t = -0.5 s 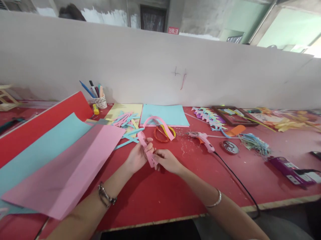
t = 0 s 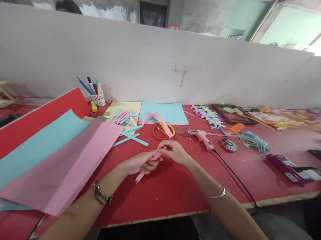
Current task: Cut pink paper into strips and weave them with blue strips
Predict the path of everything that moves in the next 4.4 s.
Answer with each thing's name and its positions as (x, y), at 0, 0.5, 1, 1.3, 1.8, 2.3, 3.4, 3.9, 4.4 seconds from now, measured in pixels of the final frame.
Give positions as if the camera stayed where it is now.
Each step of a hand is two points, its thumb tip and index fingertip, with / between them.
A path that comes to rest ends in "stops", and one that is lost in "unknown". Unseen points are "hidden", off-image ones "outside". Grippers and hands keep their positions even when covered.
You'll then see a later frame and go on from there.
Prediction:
folded pink paper strip: (148, 167) (156, 146) (154, 150) (154, 148) (154, 147) (154, 146) (153, 137) (153, 138) (146, 155)
left hand: (162, 150)/(160, 162) (150, 149)/(148, 155) (151, 151)/(148, 156) (150, 149)/(149, 154) (149, 147)/(149, 151) (147, 145)/(147, 150) (139, 138)/(137, 143) (137, 138)/(135, 143) (138, 141)/(138, 136)
right hand: (157, 151)/(158, 152) (163, 145)/(160, 138) (156, 148)/(159, 153) (158, 147)/(163, 153) (159, 147)/(158, 150) (159, 146)/(160, 150) (168, 134)/(169, 141) (169, 136)/(173, 144) (168, 137)/(171, 143)

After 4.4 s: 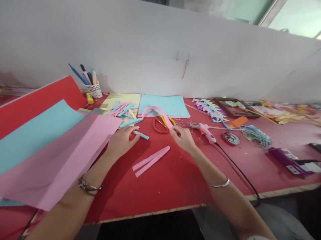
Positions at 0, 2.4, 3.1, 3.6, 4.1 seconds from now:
large pink paper sheet: (63, 160) hidden hidden (67, 151) (67, 151)
long pink paper strip: (160, 111) (167, 134) (167, 136) (167, 136) (168, 171)
right hand: (170, 130)/(173, 137) (188, 148)/(185, 150) (188, 148)/(185, 151) (187, 148)/(184, 151) (181, 171)/(177, 171)

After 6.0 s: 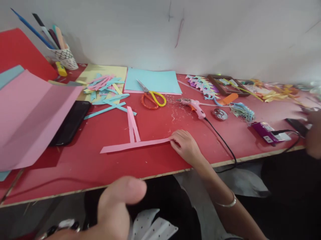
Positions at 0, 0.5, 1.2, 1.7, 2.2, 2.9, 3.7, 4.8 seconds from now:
long pink paper strip: (136, 145) (159, 142) (146, 147) (142, 147) (133, 149) (128, 150) stops
right hand: (171, 139)/(169, 143) (170, 140)/(168, 144) (148, 152)/(146, 151) (145, 146)/(148, 149) (138, 150)/(140, 153) (131, 147)/(137, 150) (134, 147)/(138, 149) (128, 149)/(133, 153)

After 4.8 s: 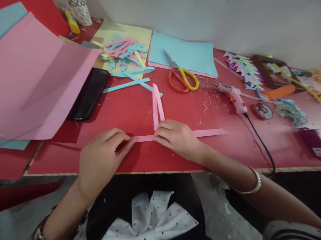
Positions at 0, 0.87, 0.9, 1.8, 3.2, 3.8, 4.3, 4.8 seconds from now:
long pink paper strip: (151, 138) (152, 137) (152, 137) (157, 137) (169, 136) (175, 136) (173, 135) (169, 136)
left hand: (135, 138)/(130, 143) (129, 136)/(119, 145) (128, 136)/(119, 145) (156, 170)/(154, 142) (163, 139)/(163, 140) (171, 134)/(166, 138) (168, 133)/(162, 137) (159, 133)/(155, 138)
right hand: (153, 136)/(156, 141) (154, 134)/(159, 137) (154, 134)/(159, 137) (157, 134)/(161, 136) (175, 139)/(172, 140) (182, 135)/(182, 137) (183, 133)/(185, 135) (182, 131)/(185, 135)

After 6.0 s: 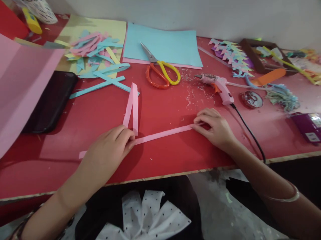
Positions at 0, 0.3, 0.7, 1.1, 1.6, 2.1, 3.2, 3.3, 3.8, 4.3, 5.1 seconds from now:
long pink paper strip: (145, 139) (145, 139) (147, 139) (143, 139) (144, 141) (145, 136) (147, 151) (146, 152) (136, 150) (151, 150) (149, 149)
left hand: (133, 137)/(130, 144) (133, 137)/(129, 144) (118, 142)/(113, 148) (89, 150)/(100, 144) (120, 151)/(131, 136) (144, 140)/(143, 134) (150, 160)/(135, 170) (148, 160)/(134, 172) (132, 153)/(121, 164) (155, 149)/(143, 159) (146, 148)/(143, 157)
right hand: (191, 124)/(195, 128) (191, 122)/(196, 128) (194, 120)/(202, 127) (197, 119)/(200, 127) (179, 135)/(169, 127) (158, 133)/(158, 139) (155, 150)/(159, 153) (159, 149)/(163, 152) (181, 144)/(184, 149) (158, 147)/(165, 150) (162, 138)/(158, 136)

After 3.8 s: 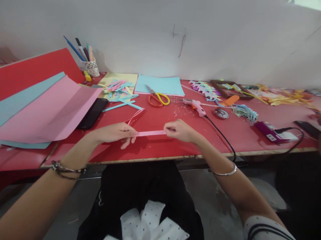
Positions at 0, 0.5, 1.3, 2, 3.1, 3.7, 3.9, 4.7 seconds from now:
long pink paper strip: (141, 134) (150, 134) (149, 135) (138, 134) (141, 132) (148, 133) (149, 134) (143, 133)
left hand: (139, 133)/(132, 144) (152, 132)/(145, 140) (147, 133)/(145, 141) (139, 132)/(136, 141) (133, 128)/(131, 135) (143, 132)/(139, 137) (147, 132)/(143, 138) (136, 131)/(131, 137)
right hand: (168, 132)/(171, 135) (154, 131)/(159, 136) (157, 127)/(154, 128) (176, 124)/(177, 127) (169, 132)/(175, 139) (150, 134)/(152, 138) (152, 135)/(154, 138) (176, 133)/(179, 135)

